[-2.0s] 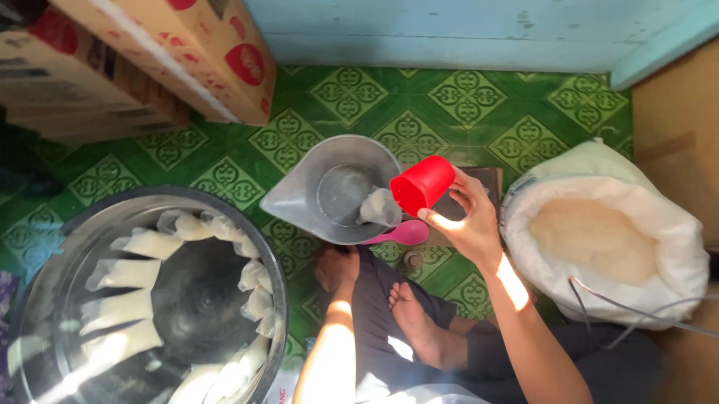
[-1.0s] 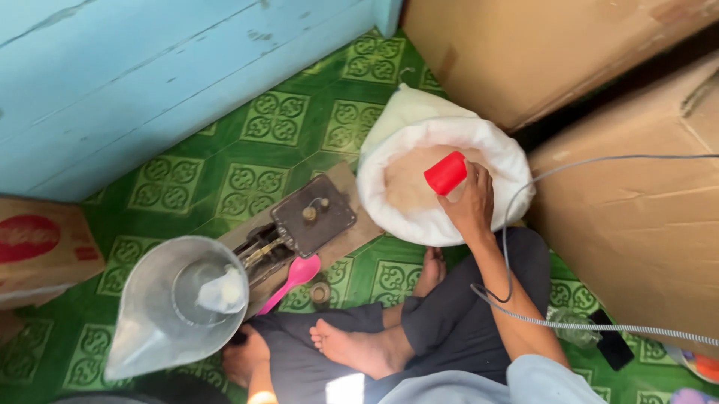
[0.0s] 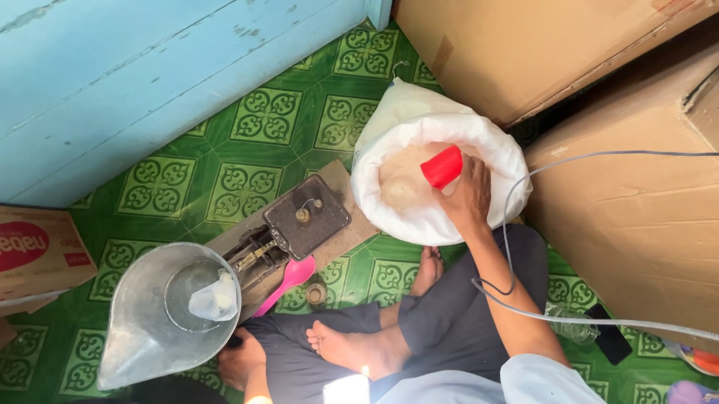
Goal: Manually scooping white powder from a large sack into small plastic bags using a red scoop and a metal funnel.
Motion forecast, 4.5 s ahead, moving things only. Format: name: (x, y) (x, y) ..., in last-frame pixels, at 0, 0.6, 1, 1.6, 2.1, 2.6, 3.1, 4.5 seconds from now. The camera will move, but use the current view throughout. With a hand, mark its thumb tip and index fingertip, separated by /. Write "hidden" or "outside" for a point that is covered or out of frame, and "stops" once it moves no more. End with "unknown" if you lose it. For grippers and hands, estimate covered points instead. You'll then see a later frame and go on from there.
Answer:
red plastic scoop cup: (443, 167) (434, 173) (422, 178) (426, 176) (434, 171) (413, 186) (437, 173) (209, 281)
right hand: (436, 189)/(461, 158) (421, 196)/(450, 164) (413, 197)/(436, 171) (414, 193)/(441, 170) (425, 192)/(451, 164) (403, 207)/(428, 178) (439, 189)/(453, 169) (223, 317)/(219, 250)

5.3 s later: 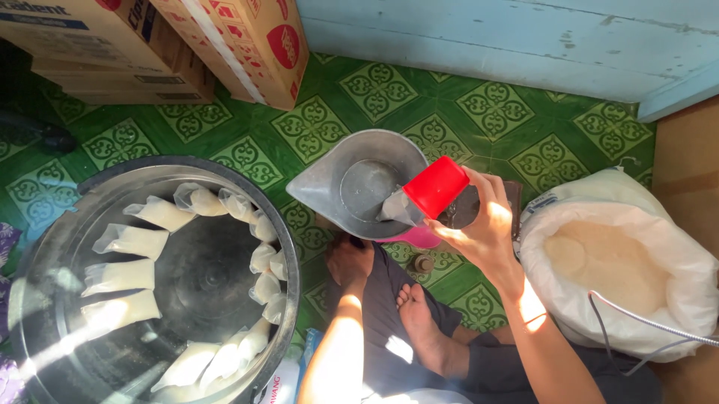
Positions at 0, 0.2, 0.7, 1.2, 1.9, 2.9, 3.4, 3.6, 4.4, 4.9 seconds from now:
red plastic scoop cup: (436, 186) (434, 187) (436, 186) (467, 191) (641, 263) (597, 263) (619, 264) (597, 245) (451, 193) (429, 192)
left hand: (361, 237)/(354, 239) (361, 238)/(355, 239) (362, 238)/(354, 239) (364, 240)/(357, 247) (362, 231)/(344, 249) (361, 237)/(341, 249) (359, 237)/(341, 253) (360, 235)/(345, 252) (361, 234)/(353, 243) (360, 236)/(351, 236)
right hand: (423, 219)/(462, 168) (421, 221)/(460, 170) (424, 221)/(463, 168) (459, 218)/(491, 180) (608, 274)/(665, 268) (585, 276)/(613, 271) (610, 279)/(640, 276) (591, 264)/(620, 256) (436, 226)/(480, 174) (419, 227)/(455, 172)

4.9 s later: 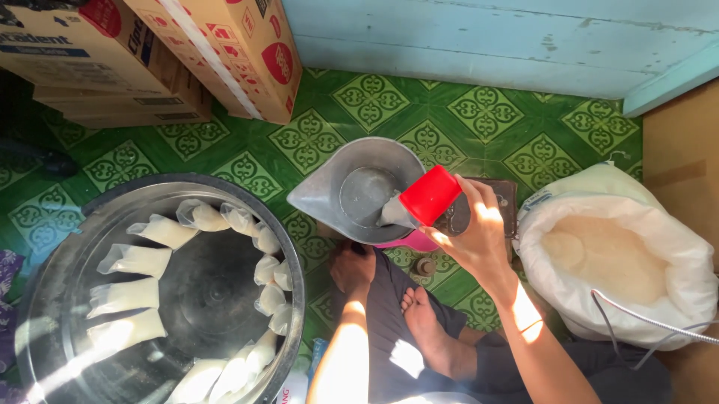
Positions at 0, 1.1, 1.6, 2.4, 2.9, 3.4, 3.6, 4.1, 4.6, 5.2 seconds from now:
red plastic scoop cup: (430, 195) (437, 190) (491, 212) (617, 246) (576, 245) (611, 256) (616, 261) (543, 217) (446, 188) (420, 188)
left hand: (363, 242)/(354, 243) (363, 243)/(355, 244) (360, 243)/(352, 254) (360, 240)/(343, 252) (362, 240)/(344, 254) (358, 240)/(340, 254) (358, 241)/(342, 253) (357, 240)/(344, 257) (358, 240)/(350, 250) (356, 239)/(351, 245)
right hand: (422, 230)/(454, 175) (425, 224)/(461, 175) (486, 233)/(509, 206) (591, 259)/(645, 249) (559, 258)/(590, 248) (606, 270)/(621, 264) (611, 275)/(627, 269) (540, 240)/(567, 220) (433, 222)/(474, 172) (414, 224)/(444, 170)

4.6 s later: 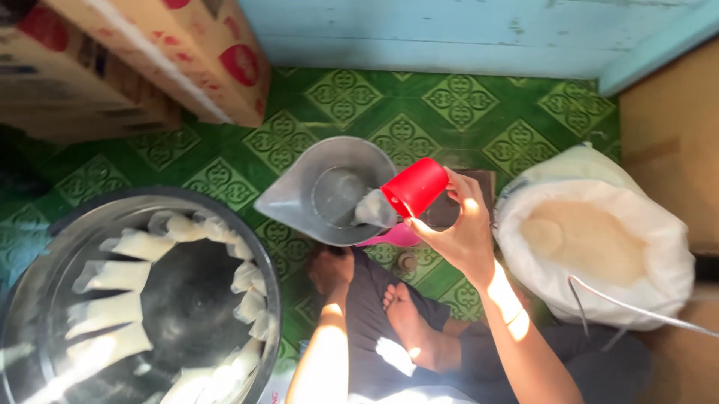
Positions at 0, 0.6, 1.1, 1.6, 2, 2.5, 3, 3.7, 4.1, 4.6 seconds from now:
red plastic scoop cup: (415, 187) (390, 189) (421, 189) (572, 229) (589, 230) (560, 236) (598, 242) (568, 238) (594, 242) (529, 201)
right hand: (404, 223)/(441, 168) (386, 226)/(410, 169) (416, 215)/(448, 178) (556, 239)/(597, 239) (571, 246)/(618, 231) (550, 248)/(578, 239) (577, 255)/(624, 245) (559, 250)/(584, 243) (589, 255)/(609, 249) (523, 215)/(557, 205)

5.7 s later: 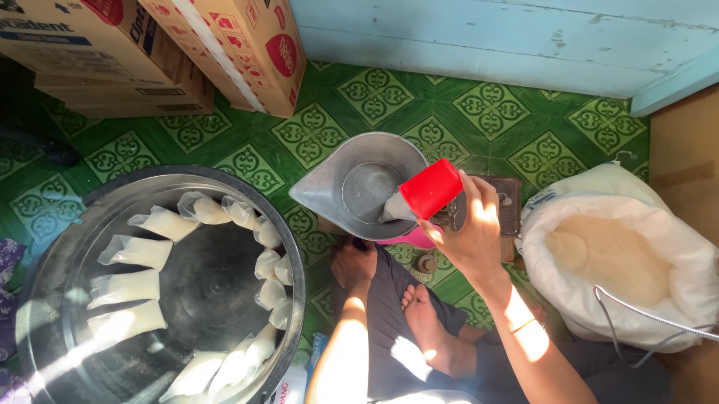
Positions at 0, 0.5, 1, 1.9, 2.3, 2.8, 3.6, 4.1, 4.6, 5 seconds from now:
red plastic scoop cup: (430, 189) (472, 197) (630, 261) (568, 245) stops
small plastic bag of white powder: (398, 208) (398, 208) (398, 208) (398, 208) (398, 208) (404, 209) (493, 341) (471, 329) (481, 352) (470, 345)
left hand: (365, 239)/(358, 240) (365, 240)/(357, 249) (366, 239)/(346, 253) (366, 239)/(351, 254) (361, 241)/(353, 253) (361, 240)/(353, 243) (434, 305)/(446, 293) (442, 303)/(409, 293) (435, 300)/(428, 288) (439, 292)/(437, 292)
right hand: (415, 221)/(458, 171) (472, 216)/(499, 189) (612, 272)/(669, 272) (494, 283)/(501, 276) (436, 204)/(448, 190) (411, 204)/(410, 201) (546, 363)/(545, 363) (541, 341)/(549, 339) (543, 372)/(552, 379) (523, 349)/(508, 346)

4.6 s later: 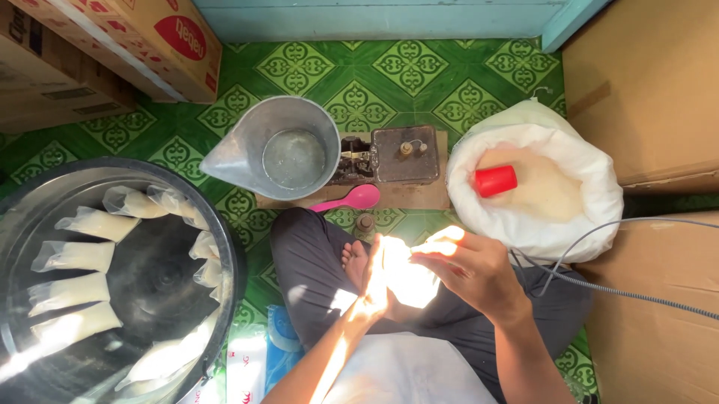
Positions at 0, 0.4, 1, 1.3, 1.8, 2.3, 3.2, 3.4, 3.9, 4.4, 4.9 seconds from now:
red plastic scoop cup: (495, 181) (495, 181) (495, 181) (495, 181) (495, 181) (495, 181) (495, 181) (495, 181) (495, 181) (496, 175) (524, 176)
small plastic bag of white powder: (410, 277) (398, 271) (371, 225) (342, 189) (330, 153) stops
left hand: (369, 242)/(368, 235) (366, 230)/(371, 235) (356, 236)/(366, 236) (328, 192)/(327, 184) (308, 156)/(316, 144) (322, 157)/(323, 141) (344, 208)/(343, 201) (358, 251)/(354, 241) (311, 216)/(280, 221) (309, 206)/(285, 210) (309, 205)/(283, 207)
right hand: (417, 255)/(423, 258) (410, 246)/(392, 243) (365, 215)/(365, 216) (342, 167)/(343, 170) (330, 137)/(330, 132) (336, 136)/(335, 131) (372, 172)/(378, 165) (429, 188)/(432, 185) (497, 192)/(524, 177) (483, 187)/(519, 169) (515, 185)/(545, 175)

